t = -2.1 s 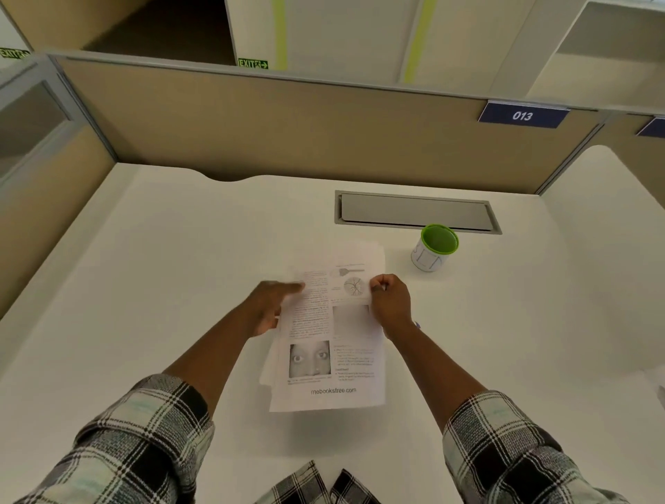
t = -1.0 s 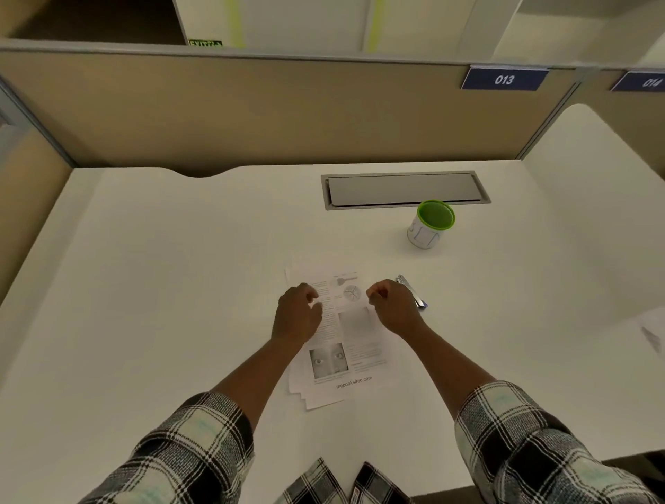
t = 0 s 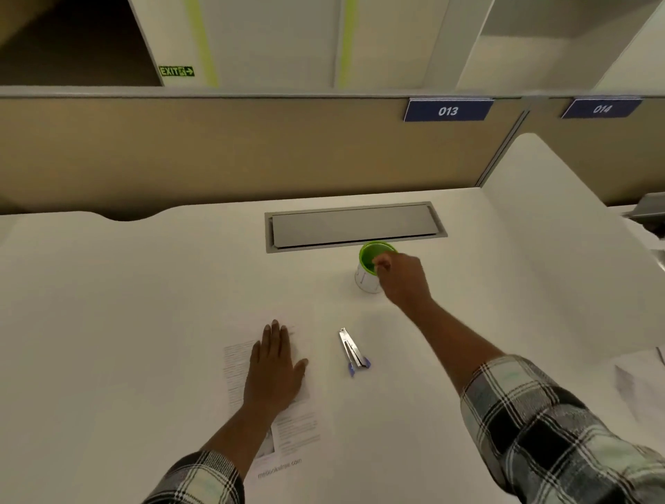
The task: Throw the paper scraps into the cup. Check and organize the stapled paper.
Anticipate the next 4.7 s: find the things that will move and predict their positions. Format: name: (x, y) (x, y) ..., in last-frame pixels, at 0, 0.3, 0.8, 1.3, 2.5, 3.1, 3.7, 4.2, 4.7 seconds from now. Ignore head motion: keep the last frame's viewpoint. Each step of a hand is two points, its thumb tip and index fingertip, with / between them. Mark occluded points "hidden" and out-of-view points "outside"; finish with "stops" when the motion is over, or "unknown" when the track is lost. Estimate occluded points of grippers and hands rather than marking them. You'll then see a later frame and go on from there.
stack of printed paper sheets: (275, 395) (275, 395) (275, 395) (274, 394) (278, 363) (275, 332) (266, 339) stops
left hand: (303, 355)/(279, 326) (302, 357)/(279, 325) (303, 355)/(280, 326) (222, 380)/(211, 360) (230, 386)/(227, 364) (230, 354)/(191, 333) (195, 328)/(184, 302) (174, 332)/(164, 309) (216, 338)/(202, 317)
right hand: (382, 266)/(374, 265) (387, 257)/(379, 250) (388, 246)/(381, 250) (307, 353)/(313, 334) (296, 367)/(301, 346) (297, 342)/(306, 315) (307, 316)/(324, 273) (316, 314)/(331, 276) (312, 311)/(315, 307)

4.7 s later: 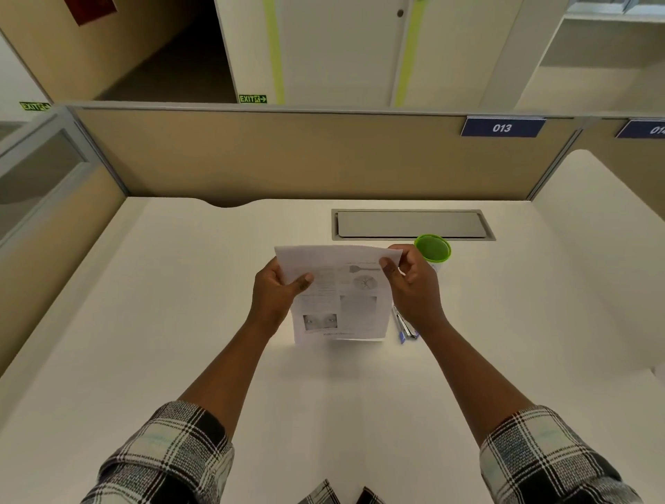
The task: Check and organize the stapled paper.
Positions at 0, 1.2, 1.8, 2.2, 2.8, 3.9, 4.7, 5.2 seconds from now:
stack of printed paper sheets: (339, 294) (348, 302) (348, 302) (347, 300) (347, 293) (340, 291) (338, 309) (343, 298)
left hand: (312, 275)/(301, 261) (310, 297)/(310, 289) (311, 306)/(312, 296) (296, 262)/(296, 256) (295, 262)/(299, 257) (292, 255)/(298, 253) (295, 254)/(302, 250) (307, 266)/(316, 269)
right hand: (385, 259)/(388, 257) (375, 300)/(374, 288) (378, 305)/(378, 293) (381, 305)/(379, 292) (396, 257)/(408, 234) (391, 258)/(390, 246) (374, 276)/(371, 267) (381, 277)/(379, 268)

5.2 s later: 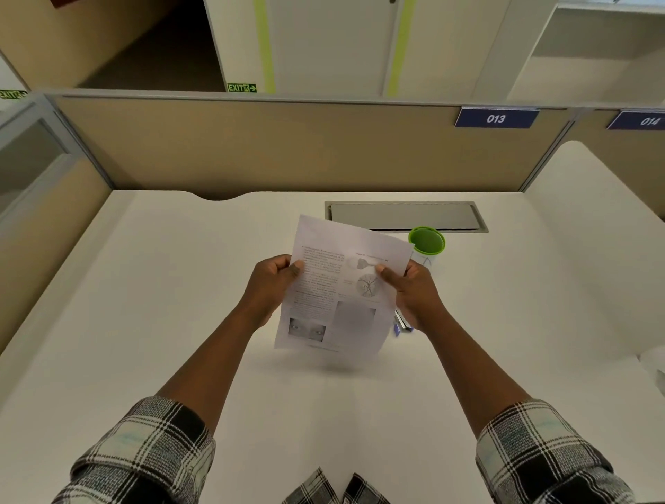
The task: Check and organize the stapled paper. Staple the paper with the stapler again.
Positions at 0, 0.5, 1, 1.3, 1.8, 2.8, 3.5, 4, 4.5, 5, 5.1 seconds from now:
stack of printed paper sheets: (339, 292) (328, 294) (306, 288) (303, 299) (303, 315) (309, 342) (310, 348) (307, 352) stops
small silver and blue stapler: (401, 323) (401, 323) (401, 323) (401, 323) (401, 323) (393, 304) (399, 312) (397, 314) (379, 321) (370, 322) (370, 321)
left hand: (301, 260)/(310, 263) (299, 258)/(292, 275) (291, 254)/(296, 260) (293, 263)/(300, 262) (314, 268)/(307, 281) (322, 303)/(321, 314) (326, 307)/(321, 318) (321, 310)/(319, 320) (322, 311)/(323, 320) (324, 308)/(329, 317) (326, 308)/(328, 318)
right hand: (377, 271)/(375, 261) (374, 274)/(376, 264) (372, 243)/(367, 260) (351, 249)/(353, 236) (359, 278)/(353, 276) (392, 315)/(399, 304) (389, 326)/(382, 308) (388, 315)/(389, 328) (371, 331)/(374, 327) (362, 325)/(373, 329) (363, 325)/(373, 329)

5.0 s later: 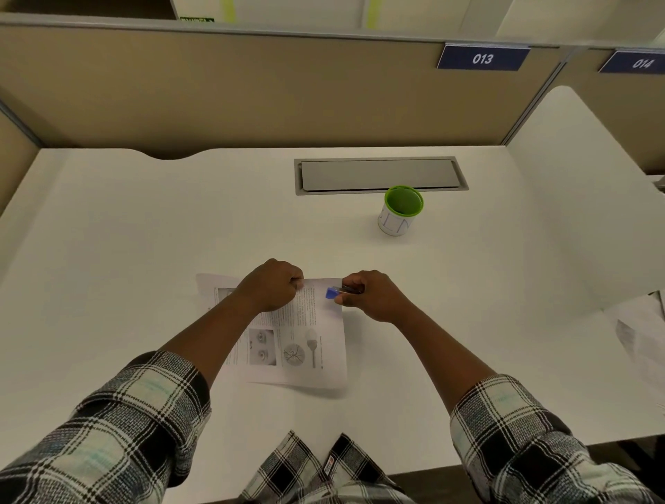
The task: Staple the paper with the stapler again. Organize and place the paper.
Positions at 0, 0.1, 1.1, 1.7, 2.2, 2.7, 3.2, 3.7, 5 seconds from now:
stack of printed paper sheets: (279, 329) (278, 329) (282, 330) (278, 323) (277, 310) (285, 284) (300, 268) (306, 274) (303, 259)
small silver and blue stapler: (342, 293) (342, 293) (343, 291) (352, 281) (366, 285) (368, 300) stops
left hand: (294, 280)/(299, 288) (295, 279)/(299, 289) (293, 284)/(299, 293) (290, 276)/(291, 288) (277, 261)/(275, 274) (253, 236)/(253, 253) (250, 215)/(249, 214) (243, 206)/(253, 209) (255, 218)/(249, 217)
right hand: (334, 296)/(347, 299) (335, 296)/(346, 299) (339, 297)/(346, 296) (346, 291)/(352, 288) (362, 281)/(376, 296) (372, 252)/(356, 271) (352, 246)/(345, 248) (359, 250)/(351, 252) (352, 234)/(356, 223)

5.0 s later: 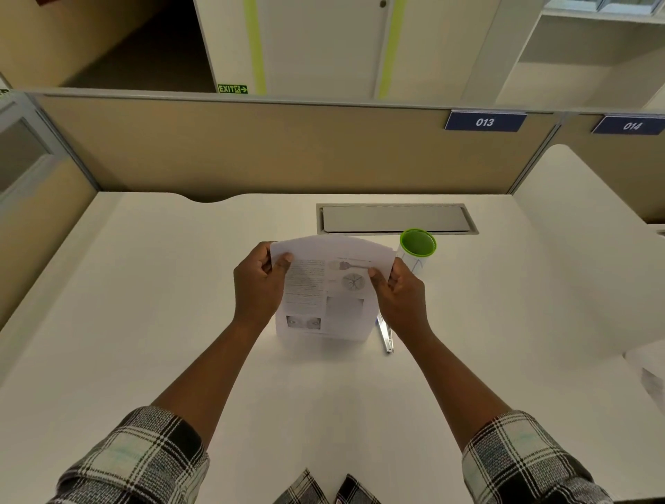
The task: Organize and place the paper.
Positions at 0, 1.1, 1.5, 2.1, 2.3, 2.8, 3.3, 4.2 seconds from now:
stack of printed paper sheets: (328, 291) (327, 287) (325, 289) (327, 285) (325, 282) (333, 287) (326, 288) (272, 245)
left hand: (289, 253)/(283, 252) (279, 239)/(283, 244) (276, 236)/(277, 238) (271, 239)/(281, 246) (269, 235)/(280, 238) (305, 290)/(308, 286) (286, 299)/(293, 295) (244, 259)/(233, 235)
right hand: (373, 269)/(376, 260) (384, 255)/(379, 254) (380, 257)/(377, 251) (374, 263)/(370, 255) (365, 281)/(363, 270) (371, 277)/(367, 270) (359, 276)/(356, 271) (303, 248)/(308, 241)

